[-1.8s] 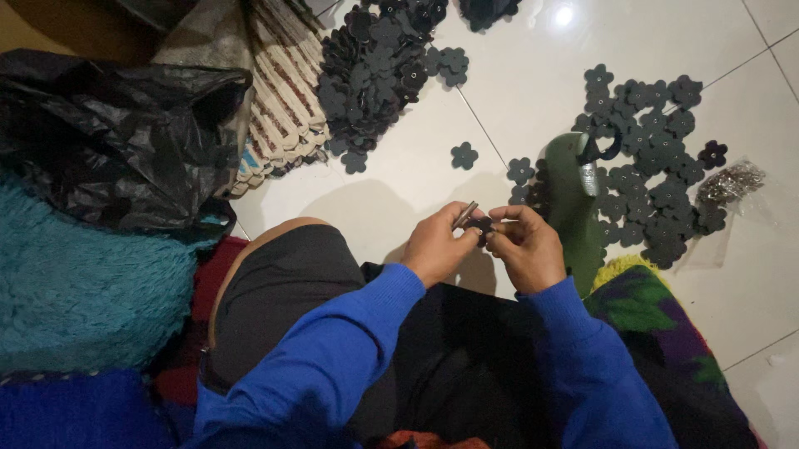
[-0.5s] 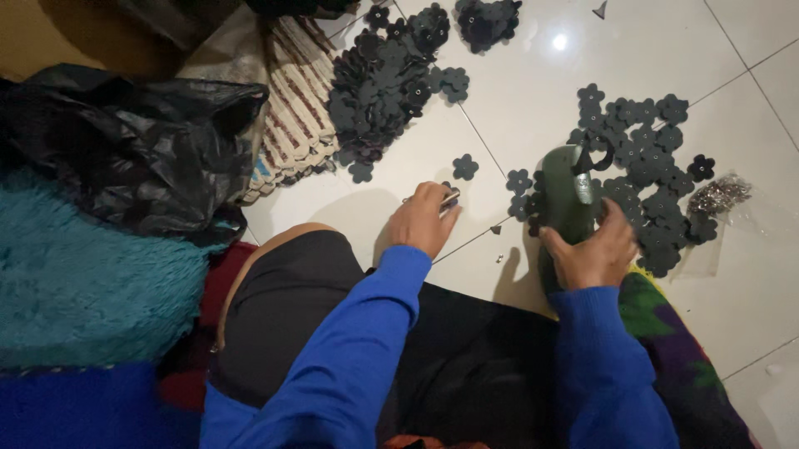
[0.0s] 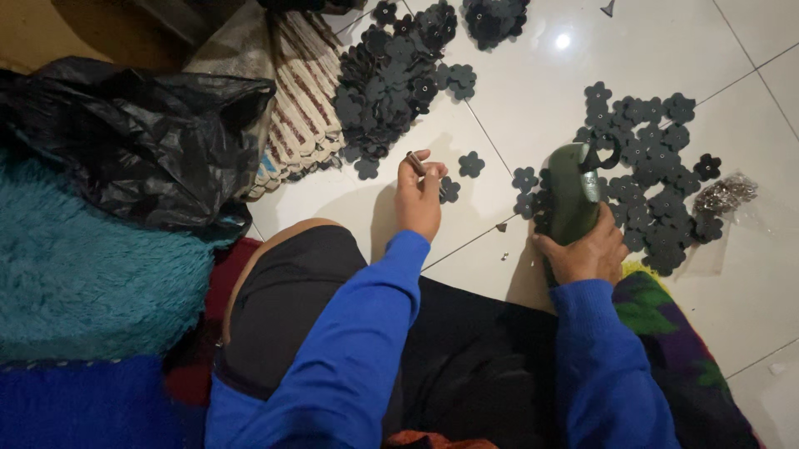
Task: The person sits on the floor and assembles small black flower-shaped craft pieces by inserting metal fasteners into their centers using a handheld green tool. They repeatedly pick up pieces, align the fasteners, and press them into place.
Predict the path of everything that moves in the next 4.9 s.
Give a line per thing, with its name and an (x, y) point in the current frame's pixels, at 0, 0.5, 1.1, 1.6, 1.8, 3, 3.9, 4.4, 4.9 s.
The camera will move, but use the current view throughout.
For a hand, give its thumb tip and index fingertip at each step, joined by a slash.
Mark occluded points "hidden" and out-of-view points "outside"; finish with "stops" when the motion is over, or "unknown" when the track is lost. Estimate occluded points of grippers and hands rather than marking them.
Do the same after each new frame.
green plastic shoe last: (569, 206) (570, 205) (570, 205) (568, 197) (560, 187) (518, 200) (551, 202) stops
metal punch rod: (417, 165) (419, 172) (425, 169) (449, 183) (463, 190) (469, 191) (442, 140) stops
left hand: (432, 169)/(427, 153) (429, 169)/(421, 157) (440, 170)/(435, 160) (461, 185)/(459, 175) (473, 193)/(469, 180) (474, 194)/(472, 182) (458, 138)/(454, 134) (460, 141)/(455, 135) (464, 145)/(458, 138)
right hand: (538, 242)/(604, 205) (538, 241)/(604, 206) (537, 242)/(604, 207) (535, 226)/(603, 191) (522, 241)/(581, 198) (491, 257)/(548, 194) (527, 231)/(551, 214) stops

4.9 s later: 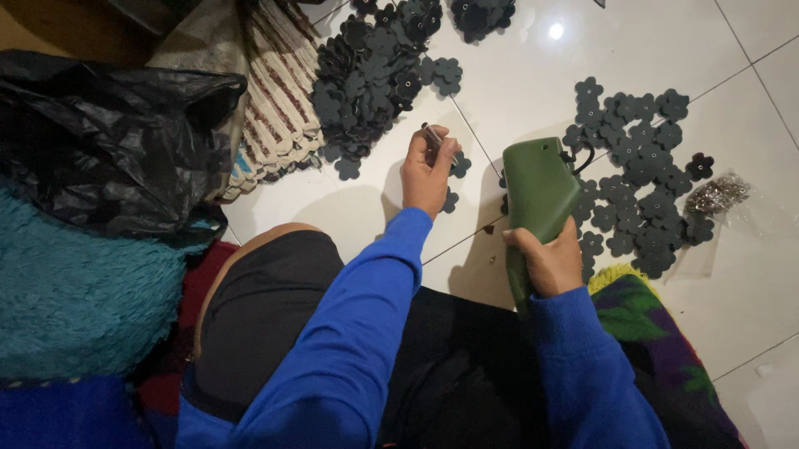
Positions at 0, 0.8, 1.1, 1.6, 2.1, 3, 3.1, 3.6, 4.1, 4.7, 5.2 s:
green plastic shoe last: (538, 202) (527, 194) (513, 197) (516, 193) (534, 186) (508, 194) (507, 194) (501, 224) (499, 220) (679, 195) (776, 223)
metal punch rod: (436, 138) (458, 160) (457, 163) (461, 163) (429, 141) (416, 161) (417, 162) (420, 158) (420, 159) (451, 149) (541, 156)
left hand: (452, 142)/(446, 135) (473, 158)/(469, 145) (470, 162)/(469, 144) (472, 162)/(471, 149) (446, 142)/(446, 140) (422, 168)/(421, 160) (424, 168)/(422, 161) (425, 161)/(425, 156) (425, 163)/(425, 159) (446, 159)/(444, 143) (534, 164)/(533, 153)
right hand: (512, 234)/(541, 213) (482, 253)/(556, 186) (482, 259)/(528, 203) (479, 251)/(532, 192) (499, 235)/(545, 192) (492, 245)/(538, 185) (491, 248)/(537, 185) (493, 281)/(532, 212) (488, 273)/(527, 206) (612, 244)/(651, 215) (704, 255)/(734, 238)

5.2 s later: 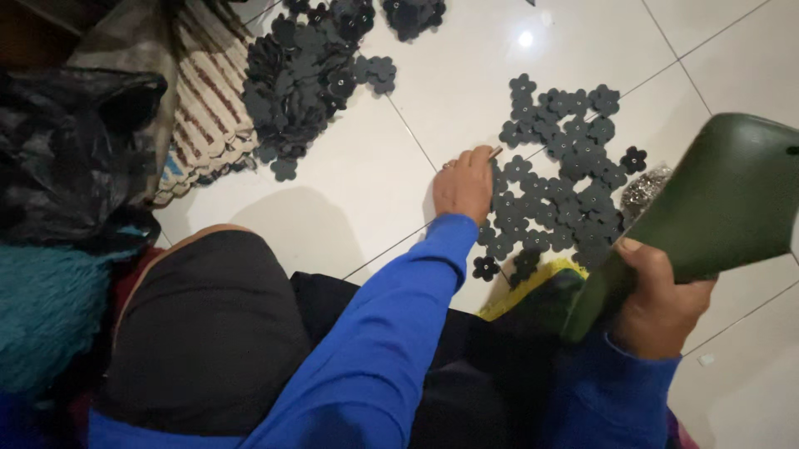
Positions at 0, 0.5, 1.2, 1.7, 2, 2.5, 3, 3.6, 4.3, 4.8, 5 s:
green plastic shoe last: (699, 212) (561, 193) (547, 204) (548, 203) (548, 203) (545, 205) (538, 199) (534, 201) stops
metal punch rod: (493, 155) (365, 123) (291, 82) (284, 55) (279, 65) (273, 87) (337, 128) (353, 164) (398, 197) (414, 197) (360, 185)
small bunch of black flower pieces: hidden hidden hidden hidden hidden (267, 96) (330, 149) (356, 189) (357, 180) stops
black flower piece: hidden hidden hidden hidden hidden hidden hidden hidden (390, 203) (423, 199) (423, 199)
left hand: (487, 163)/(486, 152) (372, 125)/(366, 122) (325, 94)/(283, 72) (286, 94)/(286, 34) (290, 111)/(286, 53) (301, 100)/(281, 82) (367, 142)/(349, 127) (371, 183)/(361, 166) (398, 211)/(400, 197) (419, 205)/(413, 196) (380, 198)/(363, 194)
right hand: (636, 247)/(665, 229) (525, 227)/(562, 199) (522, 236)/(579, 200) (524, 237)/(580, 203) (522, 238)/(582, 202) (520, 235)/(580, 201) (512, 232)/(571, 193) (504, 230)/(568, 193) stops

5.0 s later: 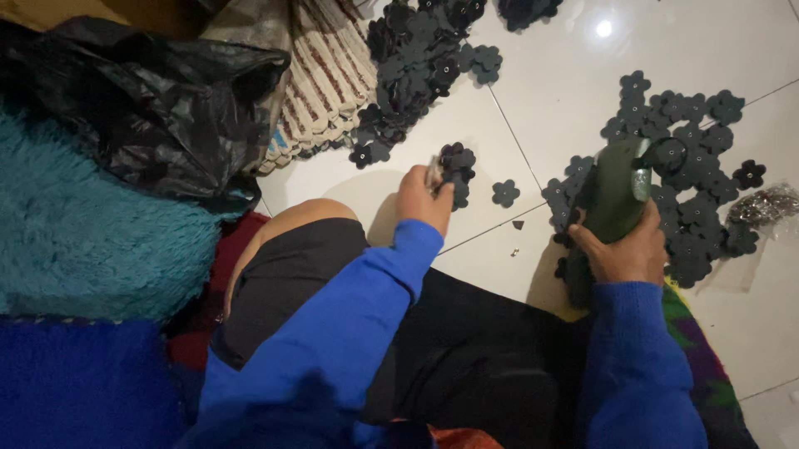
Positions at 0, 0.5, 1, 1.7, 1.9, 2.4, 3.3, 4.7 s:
metal punch rod: (433, 172) (433, 181) (418, 169) (427, 187) (430, 186) (463, 160) (498, 146) (429, 176)
black flower piece: hidden hidden (427, 186) (475, 220) stops
black flower piece: hidden hidden hidden hidden hidden (489, 172) (496, 159) (490, 152)
left hand: (452, 187)/(435, 182) (455, 200)/(435, 191) (437, 175)/(423, 178) (448, 205)/(429, 198) (446, 202)/(431, 200) (477, 175)/(464, 172) (490, 156)/(482, 154) (448, 197)/(430, 187)

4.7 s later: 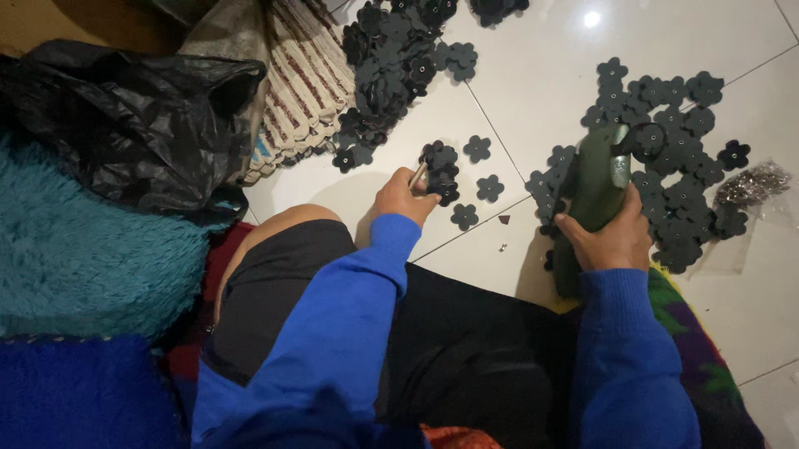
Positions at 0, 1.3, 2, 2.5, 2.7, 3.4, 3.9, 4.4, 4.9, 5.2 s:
metal punch rod: (418, 176) (427, 160) (436, 163) (417, 152) (399, 151) (455, 169) (460, 168) (444, 160) (461, 171) (432, 166)
small bunch of black flower pieces: (438, 170) (432, 124) stops
left hand: (438, 196)/(420, 187) (434, 178)/(420, 174) (442, 184)/(428, 165) (428, 161)/(417, 159) (416, 161)/(404, 163) (459, 188)/(448, 178) (459, 179)/(448, 170) (451, 175)/(440, 169) (460, 182)/(450, 175) (441, 177)/(431, 175)

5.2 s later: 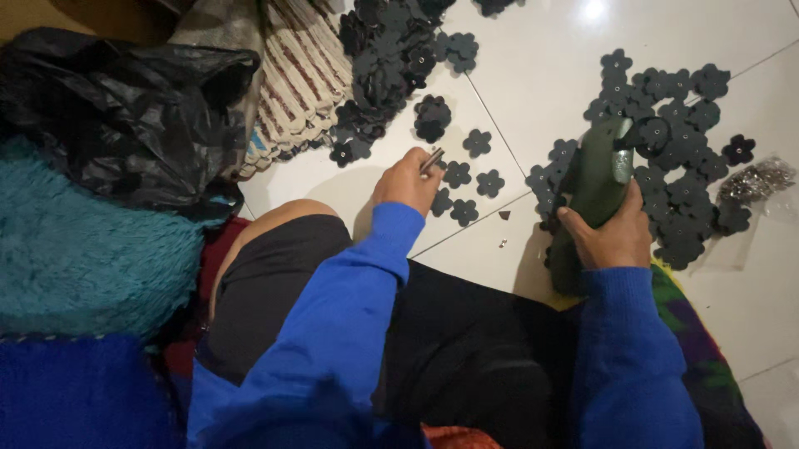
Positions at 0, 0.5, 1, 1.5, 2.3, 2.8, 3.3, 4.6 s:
green plastic shoe last: (599, 187) (599, 186) (598, 185) (594, 187) (591, 188) (591, 188) (591, 188) (590, 169)
metal punch rod: (431, 160) (437, 178) (424, 150) (442, 137) (468, 150) (465, 149) (468, 152) (496, 179)
black flower piece: (436, 163) (433, 162) (433, 162) (420, 160) stops
left hand: (440, 172)/(430, 169) (435, 190)/(426, 185) (437, 166)/(422, 160) (458, 152)/(451, 141) (484, 161)/(477, 146) (479, 159)/(471, 145) (481, 161)/(474, 148) (502, 184)/(499, 168)
right hand: (563, 215)/(636, 180) (562, 212)/(636, 178) (562, 213)/(636, 179) (560, 215)/(635, 181) (556, 215)/(633, 182) (555, 215)/(633, 184) (555, 216)/(633, 185) (551, 218)/(618, 177)

